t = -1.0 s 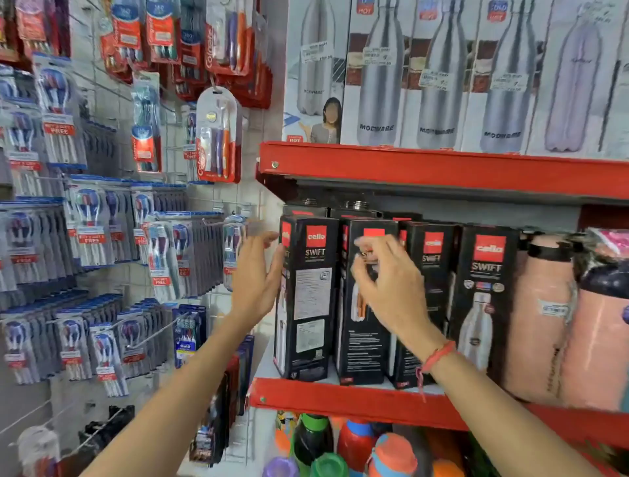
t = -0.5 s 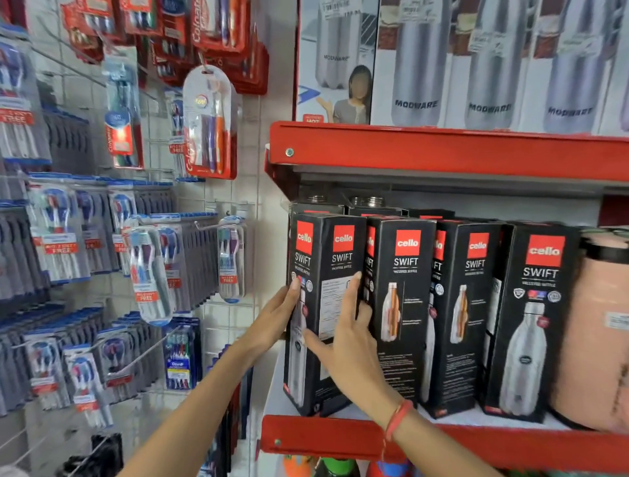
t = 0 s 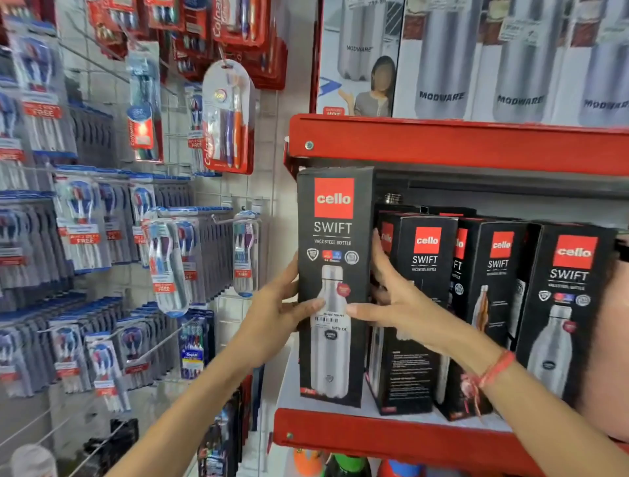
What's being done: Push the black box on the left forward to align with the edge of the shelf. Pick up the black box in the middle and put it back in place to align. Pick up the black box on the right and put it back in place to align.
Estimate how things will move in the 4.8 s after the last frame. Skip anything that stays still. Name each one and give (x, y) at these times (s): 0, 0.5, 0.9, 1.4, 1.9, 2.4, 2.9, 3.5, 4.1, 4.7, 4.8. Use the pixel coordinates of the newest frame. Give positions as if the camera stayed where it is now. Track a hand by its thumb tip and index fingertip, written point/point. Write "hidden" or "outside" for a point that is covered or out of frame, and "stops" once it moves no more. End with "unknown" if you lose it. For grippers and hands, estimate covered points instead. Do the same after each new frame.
black Cello Swift bottle box with price sticker: (334, 287) (334, 308) stops
black Cello Swift bottle box: (411, 311) (411, 311) (411, 311) (437, 300) (453, 332) (422, 313) (417, 314) stops
black Cello Swift bottle box: (482, 317) (482, 317) (482, 317) (482, 317) (482, 317) (482, 317) (482, 317) (481, 306) (538, 318) (490, 317) (489, 317)
left hand: (316, 304)/(312, 254) (322, 318)/(307, 266) (328, 317)/(301, 266) (376, 310)/(352, 260) (448, 368)/(407, 270) (416, 340)/(388, 272) (401, 347)/(378, 281) (396, 322)/(402, 279) (534, 353)/(495, 256) (476, 334)/(459, 271) (473, 328)/(445, 273)
right hand: (349, 310)/(371, 231) (339, 319)/(363, 251) (391, 302)/(422, 264) (407, 319)/(468, 257) (479, 356)/(514, 255) (427, 321)/(452, 254) (484, 307)/(488, 288) (467, 314)/(525, 263) (575, 339)/(579, 250) (497, 313)/(522, 258) (494, 314)/(528, 256)

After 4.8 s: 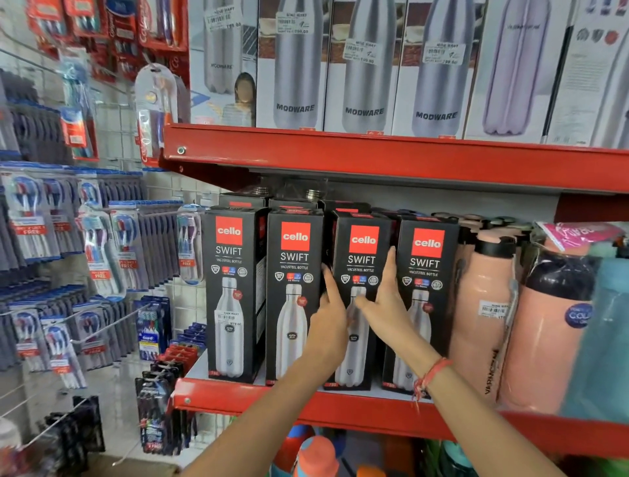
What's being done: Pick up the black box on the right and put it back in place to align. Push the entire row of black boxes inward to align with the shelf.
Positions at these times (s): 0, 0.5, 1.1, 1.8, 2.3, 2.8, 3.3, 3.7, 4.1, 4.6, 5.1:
black Cello Swift bottle box with price sticker: (234, 293) (234, 293) (223, 294) stops
black Cello Swift bottle box: (294, 297) (294, 297) (294, 297) (294, 297) (294, 299) (276, 300) stops
black Cello Swift bottle box: (358, 300) (353, 302) (353, 302) (353, 302) (353, 302) (353, 302) (355, 302) (356, 300) (343, 303) stops
left hand: (346, 309)/(323, 262) (277, 283)/(283, 280) (163, 311)/(201, 305) (176, 328)/(199, 328) (223, 336)/(260, 347) (204, 346)/(247, 353) (286, 335)/(315, 356) (312, 335)/(323, 353) (289, 348)/(307, 359) (311, 356)/(329, 392) (389, 331)/(385, 340)
right hand: (358, 297)/(393, 247) (295, 291)/(287, 262) (218, 324)/(253, 304) (276, 350)/(285, 333) (297, 343)/(314, 340) (281, 354)/(299, 346) (357, 367)/(362, 356) (366, 344)/(372, 343) (354, 361)/(357, 380) (373, 366)/(376, 358) (432, 343)/(437, 345)

